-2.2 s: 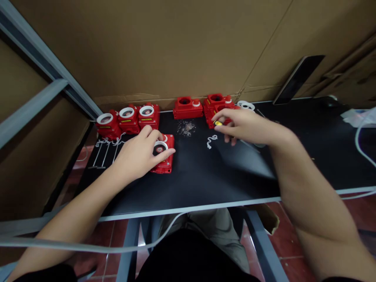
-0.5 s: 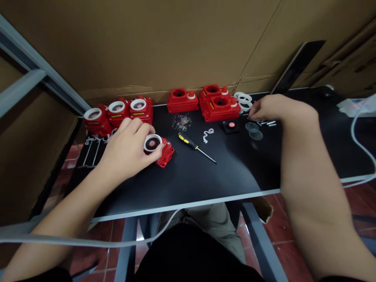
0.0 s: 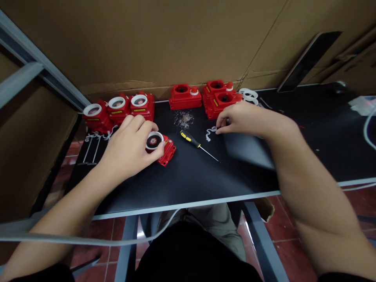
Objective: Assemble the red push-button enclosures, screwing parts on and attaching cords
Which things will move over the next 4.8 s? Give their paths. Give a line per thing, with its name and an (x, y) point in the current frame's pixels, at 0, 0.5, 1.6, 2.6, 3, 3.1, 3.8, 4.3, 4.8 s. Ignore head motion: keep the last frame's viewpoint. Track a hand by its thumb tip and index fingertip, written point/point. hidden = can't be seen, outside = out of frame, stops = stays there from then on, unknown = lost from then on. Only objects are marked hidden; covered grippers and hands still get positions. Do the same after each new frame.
white cord: (210, 133) (208, 133) (177, 149) (173, 141) (177, 131) (178, 131) (160, 125) (154, 118) (168, 125)
left hand: (158, 142)/(155, 137) (159, 143)/(158, 136) (175, 148)/(178, 149) (165, 151)/(169, 143) (163, 148)/(167, 150) (161, 143)/(162, 148) (127, 130)/(127, 140) (124, 114)/(118, 130) (130, 124)/(128, 136)
right hand: (217, 132)/(218, 131) (212, 131)/(209, 130) (176, 163)/(181, 149) (184, 140)/(191, 134) (195, 119)/(202, 119) (196, 117)/(199, 117) (192, 120)/(185, 120) (198, 119)/(190, 121) (200, 116)/(192, 116)

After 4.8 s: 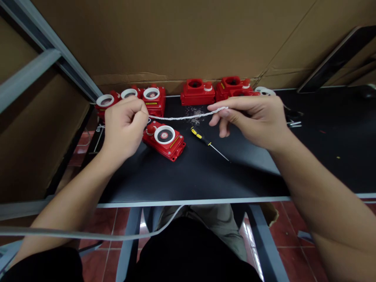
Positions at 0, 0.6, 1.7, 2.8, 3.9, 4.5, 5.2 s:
white cord: (185, 118) (192, 155) (194, 155) (188, 152) (188, 158) (187, 156) (186, 154)
left hand: (143, 116)/(140, 128) (177, 147)/(173, 150) (194, 151)/(190, 141) (189, 148)/(188, 147) (184, 159)/(182, 159) (184, 159)/(181, 158) (192, 149)/(187, 148)
right hand: (217, 111)/(207, 111) (199, 136)/(196, 146) (188, 159)/(196, 151) (187, 153)/(194, 152) (184, 160)/(191, 160) (182, 167)/(192, 158) (285, 109)/(285, 109)

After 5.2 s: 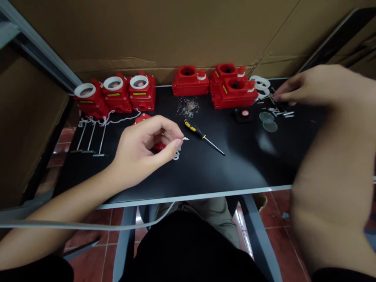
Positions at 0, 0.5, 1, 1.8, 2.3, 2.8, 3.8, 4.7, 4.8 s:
small metal ring clip: hidden hidden hidden (240, 93) (193, 140) (184, 142) (184, 140) (187, 144) (187, 144)
left hand: (185, 144)/(179, 143) (196, 149)/(178, 140) (187, 145)/(180, 135) (189, 137)/(183, 142) (186, 140)/(182, 142) (193, 149)/(186, 149) (183, 142)/(186, 151) (180, 148)/(180, 154) (180, 148)/(179, 154)
right hand: (279, 100)/(278, 100) (268, 105)/(267, 107) (261, 94)/(272, 99) (227, 97)/(243, 92) (190, 162)/(192, 144) (182, 158)/(185, 147) (182, 147)/(179, 149) (188, 149)/(183, 151) (188, 148)/(186, 154)

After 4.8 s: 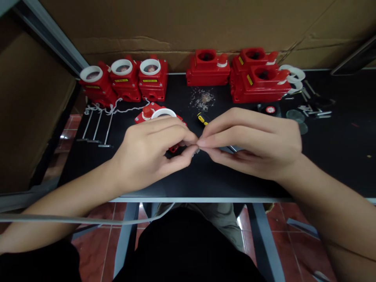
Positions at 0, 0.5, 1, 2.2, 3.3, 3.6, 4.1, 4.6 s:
small metal ring clip: (203, 142) (204, 144) (202, 147) (203, 144) (199, 148) (197, 147) (196, 148) hidden
left hand: (193, 145)/(192, 153) (198, 146)/(199, 155) (194, 145)/(195, 155) (194, 143)/(194, 145) (191, 145)/(190, 153) (190, 147)/(190, 149) (187, 142)/(188, 149) (188, 141)/(192, 150)
right hand: (203, 146)/(201, 153) (200, 151)/(211, 158) (198, 154)/(208, 162) (195, 152)/(214, 159) (189, 174)/(201, 150) (190, 170)/(201, 154) (187, 173)/(198, 158) (187, 167)/(197, 157)

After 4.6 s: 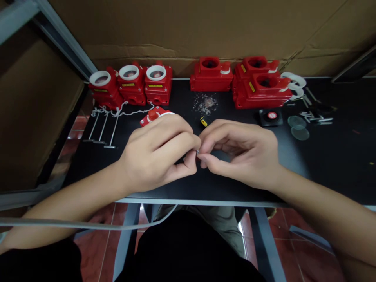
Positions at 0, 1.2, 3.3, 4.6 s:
white cord: (197, 152) hidden (205, 158) (207, 150)
small metal ring clip: hidden hidden (206, 159) (208, 150)
left hand: (192, 144)/(196, 152) (189, 143)/(190, 154) (202, 152)/(200, 156) (199, 154)/(204, 161)
right hand: (191, 169)/(201, 159) (187, 161)/(199, 157) (207, 159)/(207, 165) (208, 150)/(208, 158)

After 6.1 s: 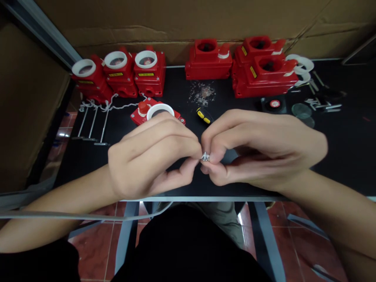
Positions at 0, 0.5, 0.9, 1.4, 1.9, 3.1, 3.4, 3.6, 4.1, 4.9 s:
white cord: (205, 157) (205, 156) (206, 163) (204, 161) (205, 159) (193, 151) (198, 153) (196, 156) stops
small metal ring clip: (206, 157) (205, 156) (206, 163) (205, 161) (206, 159) (203, 143) (207, 140) (205, 142) (198, 149) (195, 149)
left hand: (196, 157)/(200, 163) (197, 156)/(200, 163) (198, 165)/(201, 166) (199, 162)/(201, 167) (198, 164)/(198, 163) (179, 137)/(188, 136) (183, 146)/(188, 124) (192, 150)/(202, 148) (196, 151)/(199, 152) (193, 145)/(191, 149)
right hand: (200, 154)/(210, 169) (200, 154)/(210, 165) (203, 161)/(209, 172) (203, 163)/(208, 170) (205, 158)/(208, 167) (201, 150)/(214, 147) (205, 149)/(210, 142) (200, 161)/(204, 142) (199, 168)/(203, 142) (198, 148)/(204, 131)

